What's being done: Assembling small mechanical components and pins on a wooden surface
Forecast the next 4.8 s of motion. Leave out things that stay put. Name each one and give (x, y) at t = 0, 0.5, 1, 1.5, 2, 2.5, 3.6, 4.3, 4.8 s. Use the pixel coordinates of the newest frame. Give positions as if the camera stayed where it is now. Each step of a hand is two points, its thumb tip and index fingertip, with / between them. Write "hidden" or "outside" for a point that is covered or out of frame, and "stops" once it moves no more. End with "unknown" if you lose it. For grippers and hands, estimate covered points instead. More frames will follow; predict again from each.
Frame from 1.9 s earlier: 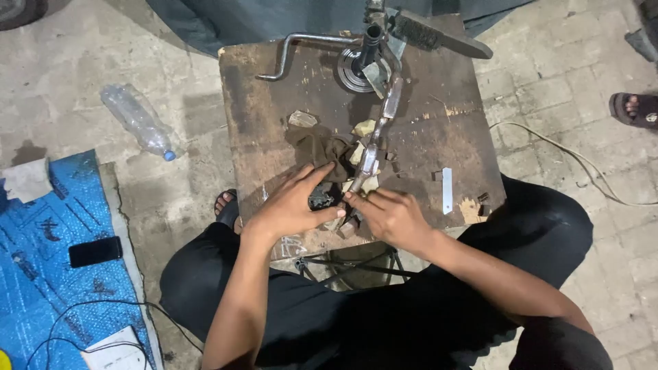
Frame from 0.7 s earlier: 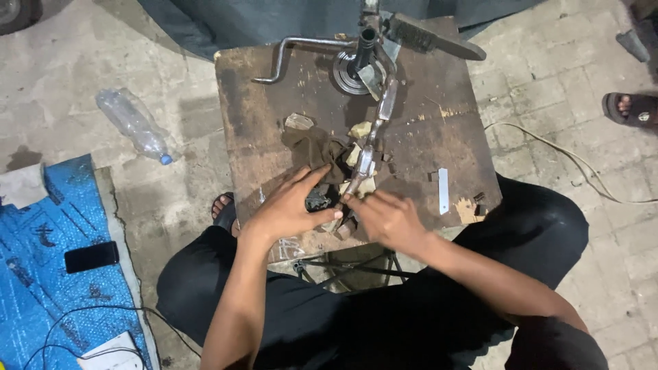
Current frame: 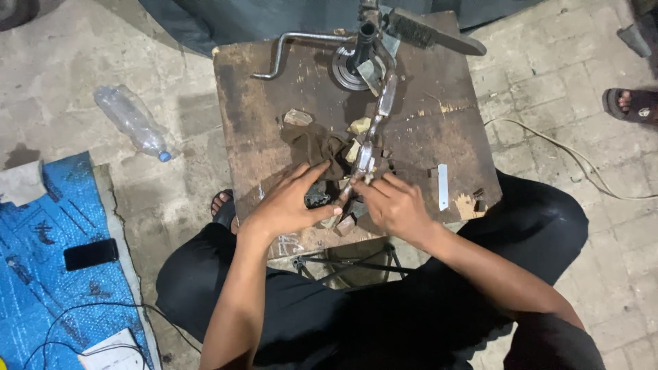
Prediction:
right hand: (366, 186)/(356, 186) (358, 203)/(350, 202) (367, 192)/(355, 191) (362, 201)/(349, 199) (360, 201)/(347, 201) (363, 189)/(353, 189) (358, 199)/(348, 198) stops

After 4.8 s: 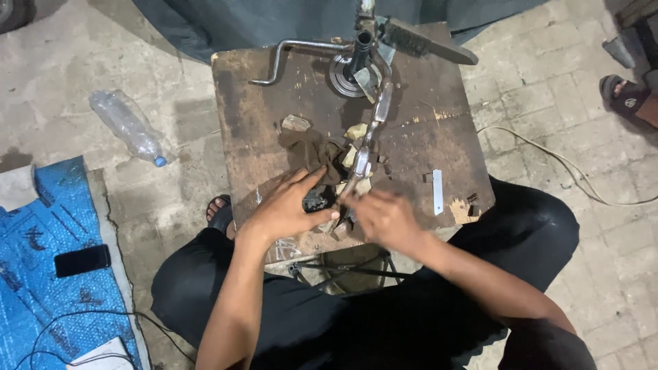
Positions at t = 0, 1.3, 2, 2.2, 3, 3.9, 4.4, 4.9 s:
brown cloth rag: (311, 150) (327, 165) (354, 165) (354, 163) (344, 148) (301, 160) (298, 142) (298, 142)
left hand: (335, 214)/(321, 172) (343, 200)/(351, 168) (385, 245)/(373, 166) (382, 244)/(365, 162) (329, 199)/(331, 138) (337, 199)/(307, 127) (323, 195)/(328, 168) (324, 194)/(325, 171)
right hand: (356, 201)/(346, 198) (379, 171)/(380, 168) (376, 166)/(368, 174) (373, 170)/(361, 169) (364, 181)/(356, 182) (369, 172)/(369, 170) (352, 200)/(350, 204) (349, 201)/(342, 202)

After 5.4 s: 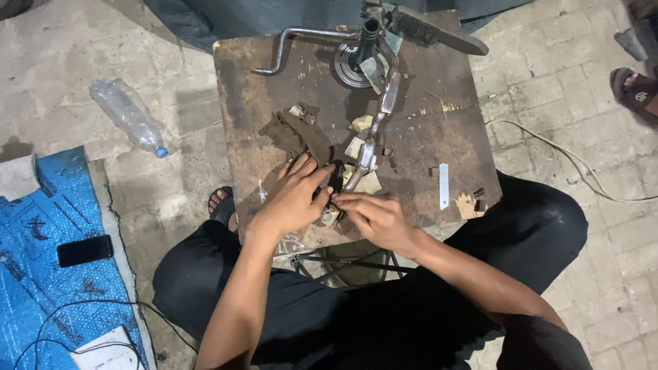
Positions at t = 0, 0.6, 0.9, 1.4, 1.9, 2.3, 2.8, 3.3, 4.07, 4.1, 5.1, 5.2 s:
right hand: (348, 206)/(341, 207) (350, 207)/(343, 211) (348, 209)/(342, 212) (345, 203)/(339, 205) (349, 200)/(353, 199) (366, 182)/(363, 178) (344, 206)/(342, 206) (342, 208)/(343, 211) stops

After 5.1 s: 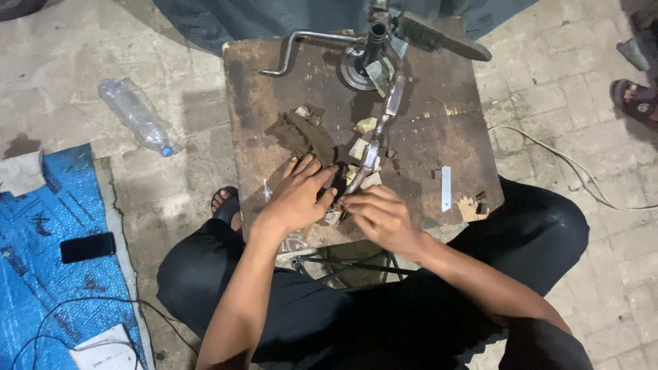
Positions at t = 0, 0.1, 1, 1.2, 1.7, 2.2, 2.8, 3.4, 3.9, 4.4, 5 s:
left hand: (334, 190)/(333, 171) (333, 189)/(333, 170) (332, 190)/(333, 170) (332, 191)/(333, 170) (333, 190)/(333, 171) (333, 190)/(333, 171) (332, 191)/(332, 172) (338, 205)/(336, 174) (338, 225)/(341, 172) stops

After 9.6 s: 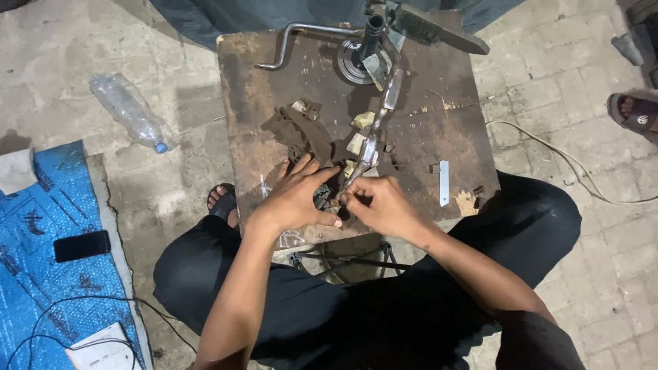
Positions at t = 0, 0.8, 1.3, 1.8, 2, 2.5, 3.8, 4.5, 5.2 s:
right hand: (349, 200)/(351, 204) (350, 204)/(354, 207) (353, 200)/(353, 204) (350, 198)/(351, 200) (352, 199)/(351, 200) (352, 197)/(353, 201) (346, 208)/(346, 205) (350, 201)/(345, 199) (345, 193)/(337, 194)

